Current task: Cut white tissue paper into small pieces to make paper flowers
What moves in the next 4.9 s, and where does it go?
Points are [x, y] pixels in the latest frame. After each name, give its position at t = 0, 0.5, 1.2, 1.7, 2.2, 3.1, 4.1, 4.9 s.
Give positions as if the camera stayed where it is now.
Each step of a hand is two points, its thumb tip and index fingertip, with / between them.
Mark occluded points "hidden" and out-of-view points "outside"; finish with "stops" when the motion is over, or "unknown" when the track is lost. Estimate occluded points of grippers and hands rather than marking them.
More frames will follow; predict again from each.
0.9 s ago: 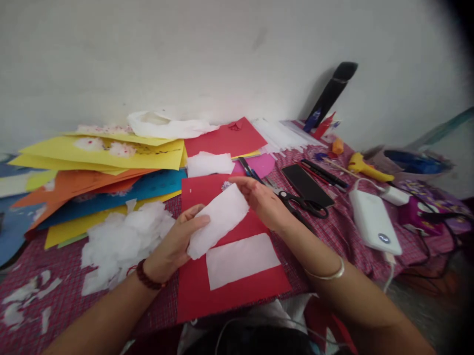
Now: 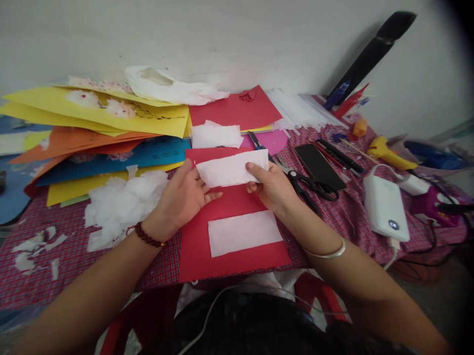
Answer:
white tissue paper strip: [232, 169] [223, 171] [230, 188] [224, 190] [230, 183] [230, 188] [227, 186] [229, 175]
left hand: [198, 158]/[213, 164] [206, 178]/[200, 167] [202, 166]/[217, 169] [225, 183]/[225, 184] [242, 164]/[241, 164] [236, 189]/[232, 188] [234, 189]/[233, 187] [232, 193]/[222, 197]
right hand: [245, 163]/[250, 167] [239, 169]/[242, 171] [226, 188]/[227, 187] [221, 196]/[223, 187] [224, 158]/[223, 165] [248, 151]/[228, 162] [224, 172]/[215, 175] [232, 169]/[226, 176]

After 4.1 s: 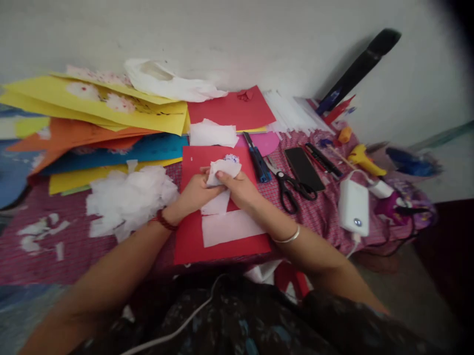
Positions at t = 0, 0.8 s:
white tissue paper strip: [220, 182] [223, 173]
left hand: [227, 186]/[226, 183] [224, 189]/[215, 192]
right hand: [218, 171]/[210, 173] [225, 168]/[220, 174]

